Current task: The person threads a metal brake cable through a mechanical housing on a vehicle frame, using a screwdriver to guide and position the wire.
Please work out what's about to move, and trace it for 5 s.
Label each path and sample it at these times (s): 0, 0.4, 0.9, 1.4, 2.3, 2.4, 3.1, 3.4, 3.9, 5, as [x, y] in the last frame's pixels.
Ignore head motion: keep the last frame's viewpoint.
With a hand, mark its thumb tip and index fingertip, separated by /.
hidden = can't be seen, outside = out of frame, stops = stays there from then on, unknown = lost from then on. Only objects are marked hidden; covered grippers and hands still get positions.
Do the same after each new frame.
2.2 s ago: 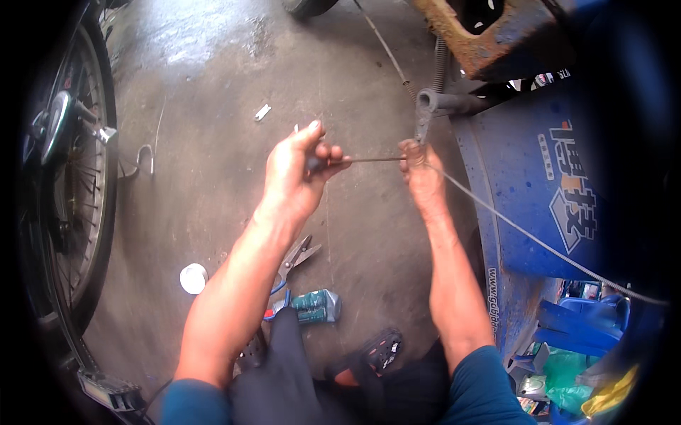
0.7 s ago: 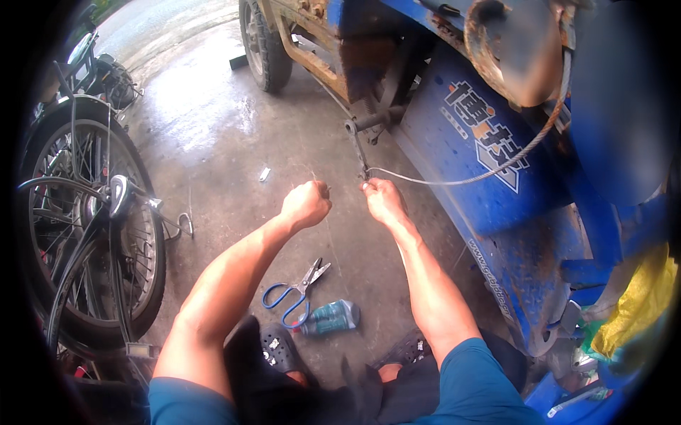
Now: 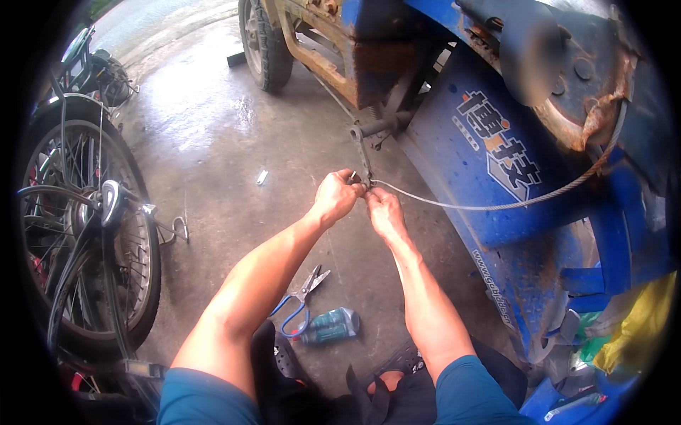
T-handle screwdriver: [352, 177] [353, 185] [329, 261] [313, 276] stops
metal brake cable: [402, 192] [405, 185] [404, 184] [419, 188] [410, 185] [407, 185] [402, 167] [402, 177] stops
left hand: [361, 187]/[358, 184] [356, 194]/[351, 189] [326, 272]/[323, 266] [373, 238]/[371, 224] [392, 249]/[398, 230] [390, 252]/[392, 235] [400, 241]/[398, 229] [394, 258]/[399, 244] [321, 263]/[322, 261] [299, 246]/[302, 245]
right hand: [368, 191]/[365, 198] [375, 198]/[372, 201] [405, 224]/[402, 228] [429, 257]/[427, 259] [407, 283]/[416, 280] [407, 279]/[417, 278] [433, 330]/[440, 327] [436, 330]/[444, 326] [433, 307]/[438, 298] [414, 314]/[413, 302]

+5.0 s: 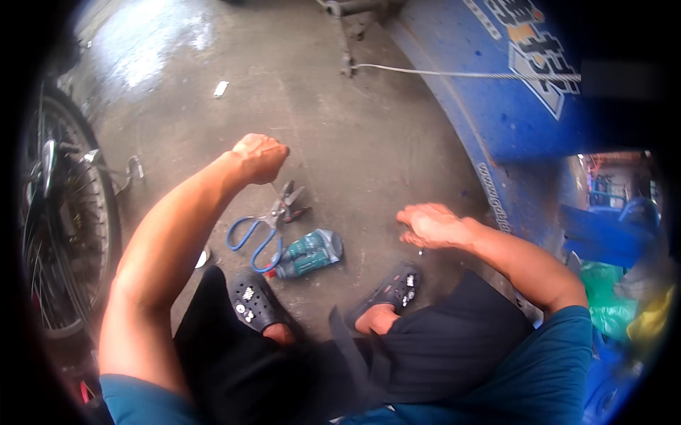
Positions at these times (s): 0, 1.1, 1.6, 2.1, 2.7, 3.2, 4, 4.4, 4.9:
small metal bolts: hidden hidden hidden [377, 333] hidden hidden hidden [340, 211] [336, 212]
left hand: [268, 161]/[271, 161] [282, 158]/[288, 147] [285, 158]/[287, 144] [272, 160]/[279, 147] [285, 143]/[293, 133] [285, 144]/[290, 136] [293, 138]/[297, 136] [287, 144]/[289, 145] [297, 146]/[301, 144]
right hand: [406, 237]/[404, 222] [382, 333]/[389, 334] [373, 314]/[377, 312] [387, 343]/[386, 344] [379, 337]/[383, 337] [422, 303]/[413, 303] [354, 213]/[351, 206] [342, 216]/[342, 199] [370, 130]/[359, 128]

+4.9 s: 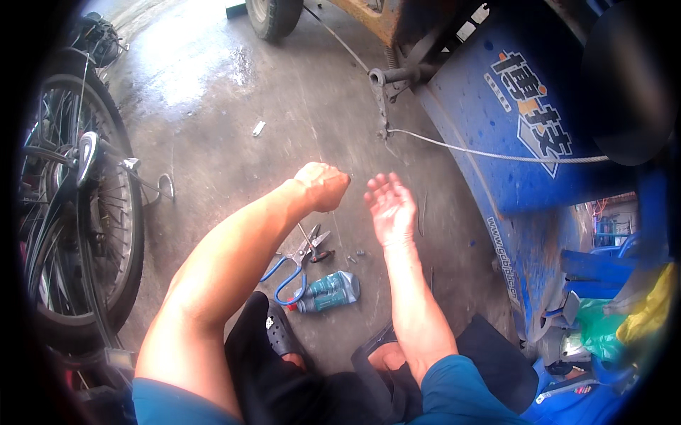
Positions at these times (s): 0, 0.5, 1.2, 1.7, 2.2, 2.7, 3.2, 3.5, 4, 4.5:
metal brake cable: [426, 138] [438, 130] [487, 157] [491, 163] [500, 164] [450, 151] [448, 143] [440, 152] [444, 153] [429, 126]
left hand: [328, 192]/[331, 191] [341, 189]/[342, 185] [467, 167]/[480, 131] [473, 167]/[483, 146] [482, 187]/[487, 157] [306, 166]/[303, 162] [319, 176]/[320, 174] [317, 178]/[319, 176] [318, 178]/[320, 176] [367, 162]/[366, 133]
right hand: [394, 184]/[384, 181] [443, 150]/[431, 143] [427, 153]/[428, 136] [423, 151]/[423, 137] [449, 166]/[435, 152] [442, 149]/[423, 135] [454, 148]/[430, 141] [450, 154]/[429, 148] [452, 154]/[430, 150] [420, 121]/[415, 121]

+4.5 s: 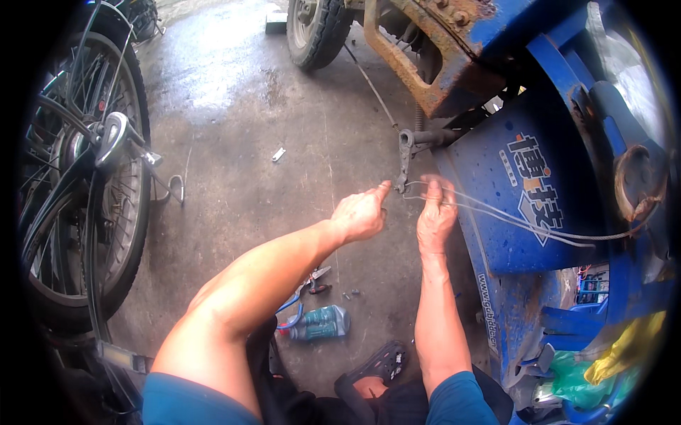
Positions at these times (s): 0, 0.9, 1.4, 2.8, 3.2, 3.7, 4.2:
metal brake cable: [443, 189] [439, 187] [438, 207] stops
left hand: [379, 210]/[382, 182] [390, 225]/[387, 189] [380, 223]/[381, 207] [317, 227]/[319, 222] stops
right hand: [435, 182]/[430, 180] [427, 178]/[416, 180] [424, 199]/[410, 195] [408, 256]/[415, 242] [395, 242]/[403, 238] [404, 247]/[410, 235] [403, 247]/[410, 237]

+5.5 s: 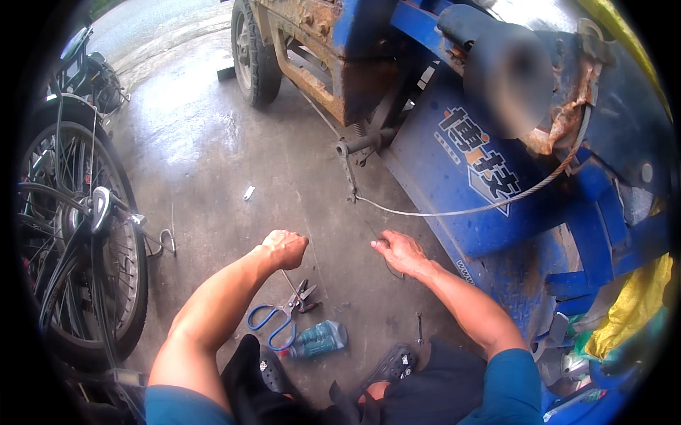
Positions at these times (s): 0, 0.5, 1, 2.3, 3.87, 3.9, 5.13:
metal brake cable: [392, 211] [389, 212] [391, 212] [390, 218] [392, 178] [395, 178] [388, 202]
right hand: [375, 245]/[384, 238] [361, 211]/[362, 196] [362, 209]/[367, 195] [363, 210]/[362, 197] [378, 179]/[375, 177] [377, 179]/[373, 177] [376, 198]/[371, 196]

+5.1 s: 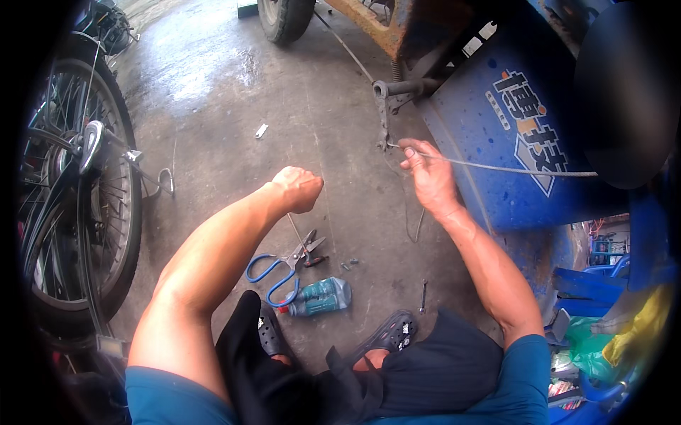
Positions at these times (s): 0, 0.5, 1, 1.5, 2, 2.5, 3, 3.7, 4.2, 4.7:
metal brake cable: [426, 155] [427, 157] [427, 159] [433, 167] [427, 175] [431, 172] [452, 171] [457, 170] [437, 175] [431, 169]
left hand: [302, 196]/[305, 193] [304, 196]/[307, 193] [303, 196]/[306, 194] [307, 195]/[309, 193] [314, 196]/[319, 192] [312, 196]/[317, 191] [326, 187]/[328, 184] [316, 192]/[320, 188] [326, 191]/[331, 182] [364, 174]/[366, 147]
right hand: [409, 149]/[402, 146] [409, 151]/[402, 147] [408, 150]/[401, 147] [408, 157]/[404, 148] [398, 164]/[395, 154] [402, 158]/[407, 141] [462, 169]/[453, 151] [451, 171]/[448, 153] [415, 185]/[431, 157] [412, 168]/[415, 151]

